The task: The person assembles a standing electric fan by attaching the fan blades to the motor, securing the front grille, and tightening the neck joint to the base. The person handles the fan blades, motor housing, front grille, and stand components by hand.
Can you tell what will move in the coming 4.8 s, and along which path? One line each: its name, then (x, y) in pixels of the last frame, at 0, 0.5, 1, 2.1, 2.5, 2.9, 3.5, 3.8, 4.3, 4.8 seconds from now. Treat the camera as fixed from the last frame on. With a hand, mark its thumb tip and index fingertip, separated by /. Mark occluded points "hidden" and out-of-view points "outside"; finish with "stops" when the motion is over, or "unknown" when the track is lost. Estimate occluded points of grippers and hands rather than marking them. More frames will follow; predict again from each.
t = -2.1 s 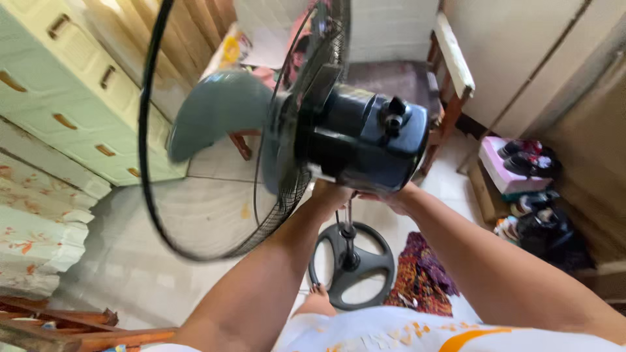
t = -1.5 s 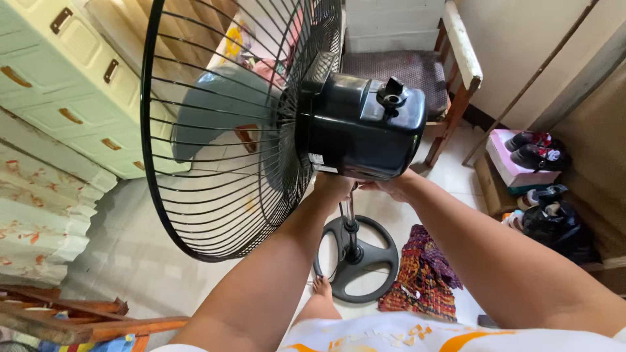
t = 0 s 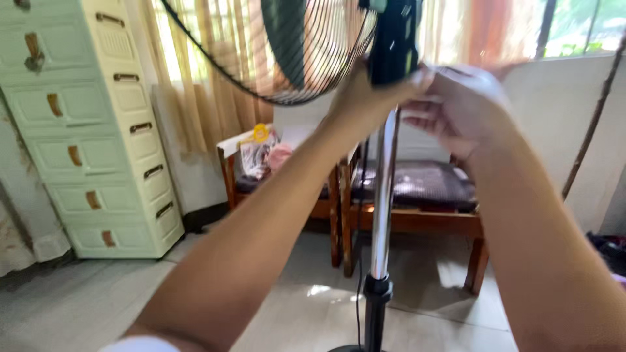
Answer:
black fan head with motor, blades and wire grille: (328, 34) (295, 65) (262, 87) hidden hidden hidden hidden hidden hidden hidden
fan stand with chrome telescopic pole and black collar: (378, 279) (377, 276) (365, 288) (378, 242) stops
left hand: (431, 72)/(416, 63) (410, 127)/(383, 96) (397, 114)/(342, 73) (398, 164)/(393, 178) (396, 160)/(393, 173) (401, 164)/(395, 178) (398, 165)/(394, 180) (401, 169)/(398, 183) (402, 169)/(397, 182) (397, 164)/(393, 179)
right hand: (422, 58)/(413, 70) (421, 55)/(410, 74) (415, 65)/(395, 84) (358, 254)/(350, 243) (354, 240)/(375, 232) (368, 257)/(355, 242) (359, 246)/(363, 239) (369, 252)/(362, 243) (363, 252)/(360, 235) (356, 250)/(375, 229)

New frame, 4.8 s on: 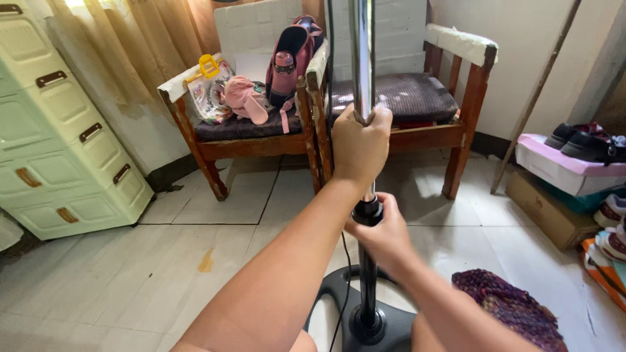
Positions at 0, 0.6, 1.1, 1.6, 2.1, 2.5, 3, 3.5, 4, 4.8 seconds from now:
black fan head with motor, blades and wire grille: hidden hidden hidden hidden hidden hidden (219, 1) (210, 9) (214, 13) (214, 17)
left hand: (381, 107)/(378, 125) (384, 112)/(382, 127) (384, 114)/(381, 129) (380, 111)/(377, 128) (383, 115)/(378, 132) (383, 114)/(380, 131) (395, 127)/(390, 141) (385, 128)/(380, 143) (394, 140)/(392, 144) outside
right hand: (347, 220)/(366, 200) (366, 229)/(346, 213) (347, 221)/(361, 206) (357, 231)/(356, 196) (361, 234)/(351, 218) (374, 238)/(347, 219) (376, 241)/(350, 220) (348, 226)/(351, 197) (380, 86)/(365, 79) (365, 84)/(365, 85)

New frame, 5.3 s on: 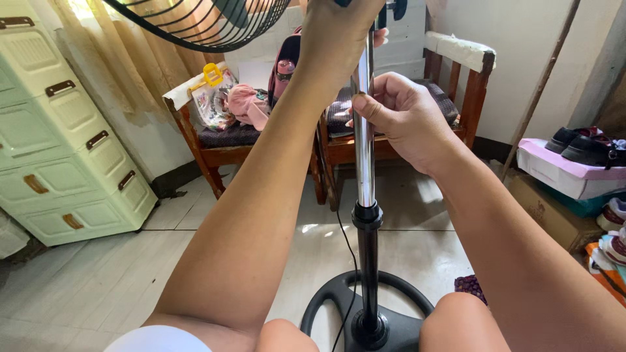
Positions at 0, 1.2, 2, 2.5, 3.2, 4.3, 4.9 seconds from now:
black fan head with motor, blades and wire grille: (230, 18) (272, 23) (285, 41) (293, 53) (297, 68) stops
left hand: outside/(378, 2) (387, 31)/(376, 31) (389, 69)/(379, 61) (390, 92)/(382, 82) (389, 101)/(378, 92) (375, 95)/(376, 87) (376, 98)/(381, 106)
right hand: (357, 97)/(358, 98) (361, 134)/(363, 130) (362, 159)/(362, 155) (365, 176)/(364, 170) (428, 100)/(410, 140) (403, 122)/(395, 111) (394, 122)/(394, 110)

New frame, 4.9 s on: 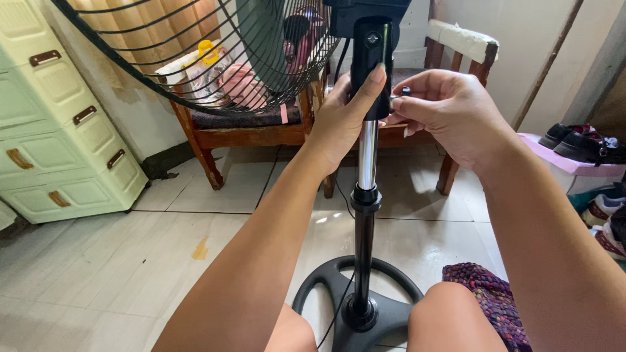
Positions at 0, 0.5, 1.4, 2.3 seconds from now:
black fan head with motor, blades and wire grille: (298, 41) (298, 43) (300, 45) (310, 23)
left hand: (379, 73)/(383, 84) (379, 75)/(381, 91) (389, 84)/(380, 90) (399, 6)/(397, 19)
right hand: (395, 100)/(395, 88) (399, 84)/(399, 86) (394, 98)/(391, 97) (410, 31)/(401, 32)

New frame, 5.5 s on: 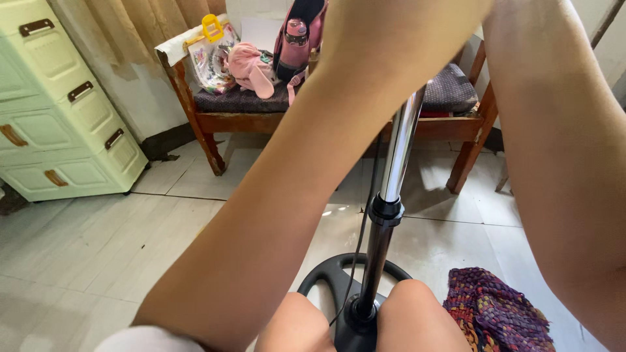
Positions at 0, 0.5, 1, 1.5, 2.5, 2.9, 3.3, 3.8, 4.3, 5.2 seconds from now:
black fan head with motor, blades and wire grille: hidden (313, 2) (329, 13) (357, 13) (517, 164) (510, 214) (522, 226) (502, 228) (509, 233) (507, 232)
right hand: outside outside outside outside (547, 181)/(518, 176) (530, 233)/(514, 224) (523, 242)/(507, 232) (508, 243)/(495, 236) (514, 251)/(495, 244) (514, 264)/(491, 261)

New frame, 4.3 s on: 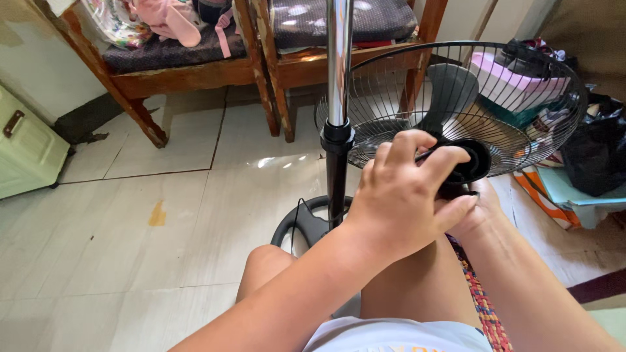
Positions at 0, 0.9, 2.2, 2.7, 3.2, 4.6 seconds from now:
black fan head with motor, blades and wire grille: (450, 132) (448, 131) (438, 128) (437, 130) (437, 130) (444, 130)
left hand: (466, 208)/(459, 164) (472, 206)/(463, 173) (467, 210)/(460, 176) (457, 212)/(457, 178) (461, 218)/(468, 178) (463, 221)/(465, 183)
right hand: (456, 153)/(439, 150) (456, 163)/(436, 164) (487, 199)/(453, 208) (479, 207)/(470, 197) (485, 206)/(467, 209) (483, 213)/(469, 203)

